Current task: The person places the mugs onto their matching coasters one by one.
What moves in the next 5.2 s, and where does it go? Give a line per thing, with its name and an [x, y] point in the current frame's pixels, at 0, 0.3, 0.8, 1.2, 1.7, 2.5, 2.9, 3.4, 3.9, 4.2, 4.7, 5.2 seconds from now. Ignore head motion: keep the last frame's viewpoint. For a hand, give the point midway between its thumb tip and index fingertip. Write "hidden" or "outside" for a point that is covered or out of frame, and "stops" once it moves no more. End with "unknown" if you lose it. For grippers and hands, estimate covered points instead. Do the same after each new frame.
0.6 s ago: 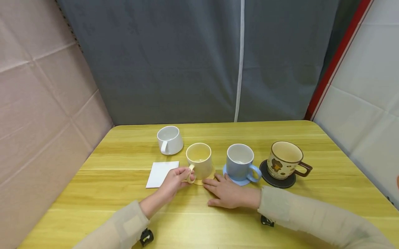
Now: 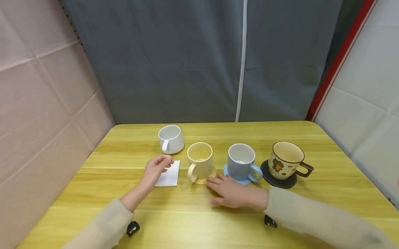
white mug: [171, 140] [171, 140] [171, 140] [171, 140] [171, 140] [171, 140] [171, 139] [171, 141] [170, 141] [171, 142] [169, 145] [167, 149]
left hand: [171, 159] [157, 152] [157, 149] [158, 145] [161, 144] [164, 146] [166, 146] [167, 147] [165, 146] [164, 147] [161, 150] [159, 155]
right hand: [207, 194] [205, 196] [179, 201] [163, 206] [159, 201] stops

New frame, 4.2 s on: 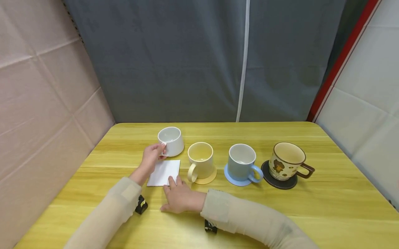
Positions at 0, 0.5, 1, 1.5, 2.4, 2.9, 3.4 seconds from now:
white mug: [171, 142] [170, 144] [167, 148] [166, 152] [163, 157] [161, 161] hidden
left hand: [164, 146] [161, 149] [159, 155] [156, 159] [152, 165] [150, 169] unknown

